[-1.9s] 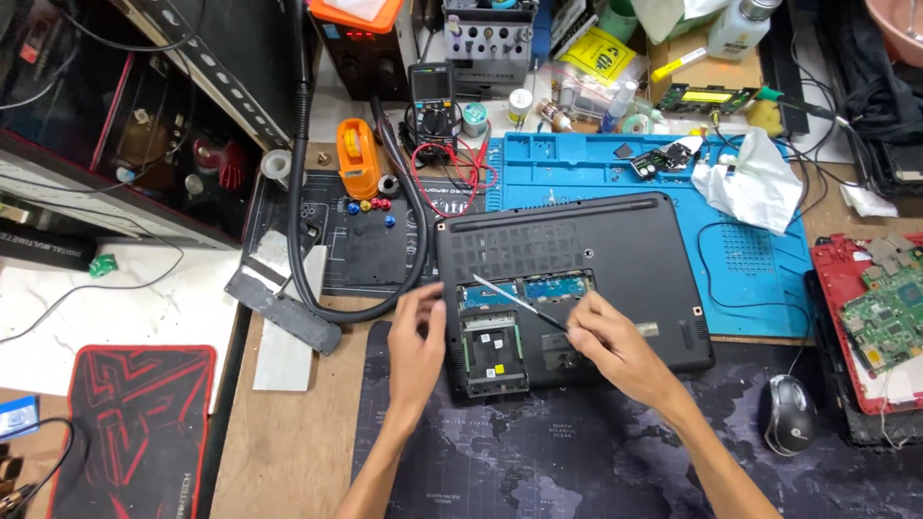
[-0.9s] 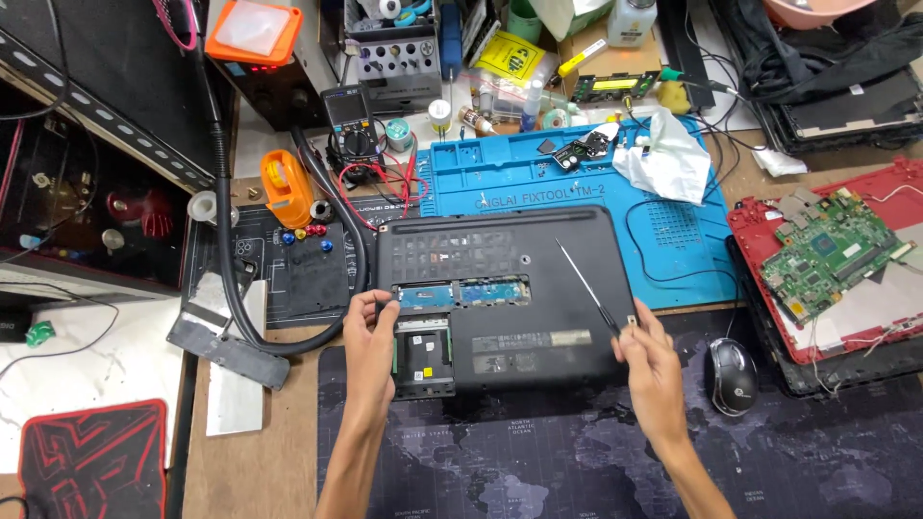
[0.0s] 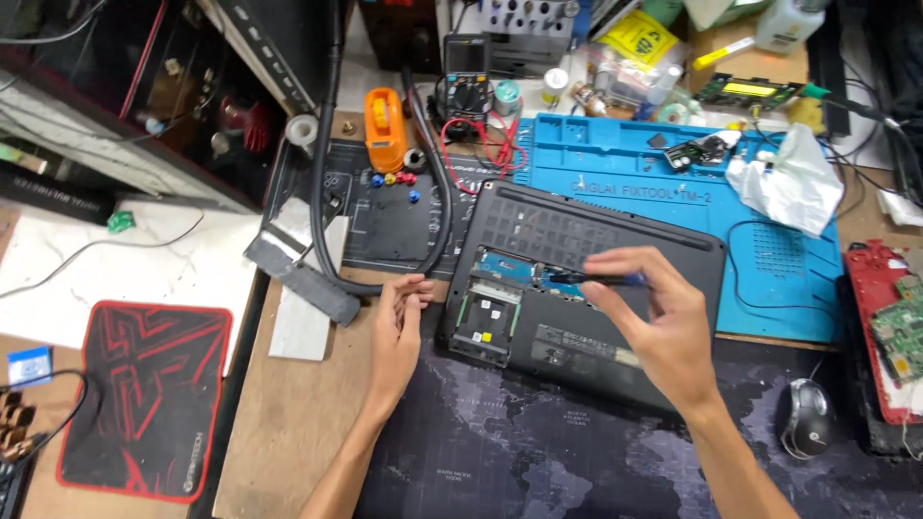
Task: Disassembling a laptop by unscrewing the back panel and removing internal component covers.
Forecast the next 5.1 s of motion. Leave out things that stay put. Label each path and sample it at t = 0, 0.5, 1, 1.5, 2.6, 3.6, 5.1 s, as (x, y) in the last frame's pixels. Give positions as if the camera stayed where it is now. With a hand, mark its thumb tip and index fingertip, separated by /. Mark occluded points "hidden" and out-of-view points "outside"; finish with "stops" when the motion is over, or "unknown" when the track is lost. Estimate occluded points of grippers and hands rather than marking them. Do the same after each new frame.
black-handled screwdriver: (588, 278) (468, 260) (457, 271) (443, 261) (448, 268) (440, 274) (584, 263)
left hand: (411, 297)/(422, 279) (426, 301)/(444, 287) (429, 301)/(448, 286) (428, 290)/(447, 292) (430, 290)/(449, 295) (434, 289)/(452, 289) (463, 283)/(468, 281)
right hand: (583, 291)/(590, 273) (474, 268)/(484, 245) (445, 274)/(473, 258) (443, 279)/(454, 260) (457, 276)/(455, 264) (451, 281)/(450, 264) (611, 283)/(612, 312)

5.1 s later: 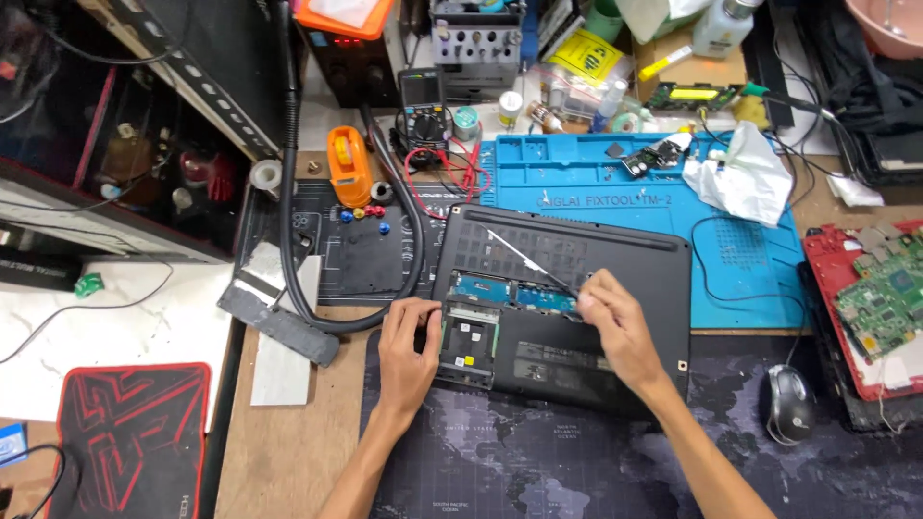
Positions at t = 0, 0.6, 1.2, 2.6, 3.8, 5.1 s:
black-handled screwdriver: (552, 278) (597, 268) stops
left hand: (437, 312)/(441, 310) (513, 173)/(515, 167) (502, 182)/(515, 180) (499, 154)/(501, 156) (487, 162)/(501, 162) (498, 151)/(510, 146)
right hand: (580, 295)/(586, 323) (627, 283)/(626, 319) stops

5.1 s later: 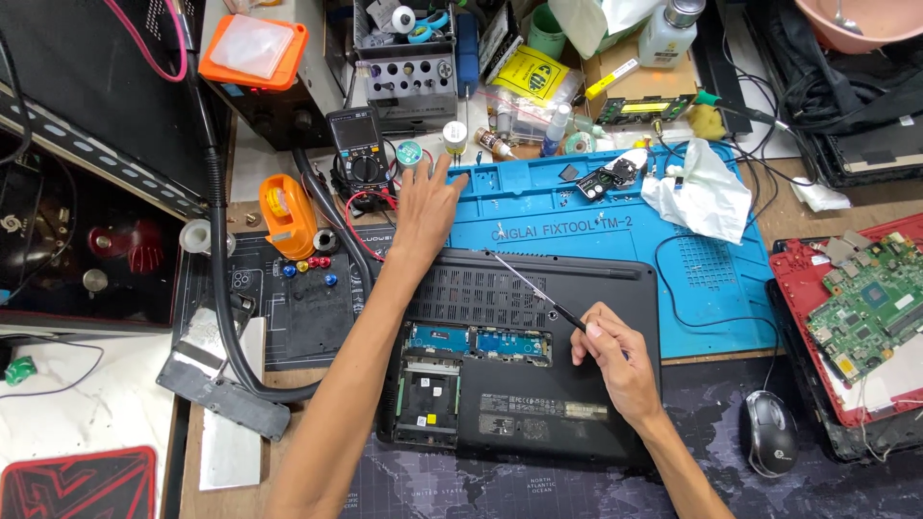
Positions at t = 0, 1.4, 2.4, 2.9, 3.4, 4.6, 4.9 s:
black-handled screwdriver: (557, 306) (557, 306) (624, 314) (629, 315) (599, 311) stops
left hand: (449, 186)/(462, 179) (447, 189)/(461, 180) (450, 299)/(470, 273) (452, 302)/(472, 273) (452, 301)/(472, 273) (546, 323)/(559, 303) (547, 322)/(560, 302)
right hand: (590, 325)/(594, 361) (590, 324)/(595, 360) (620, 317)/(613, 305) (644, 312)/(661, 291) (598, 308)/(636, 283) (575, 304)/(618, 293) (599, 302)/(622, 293)

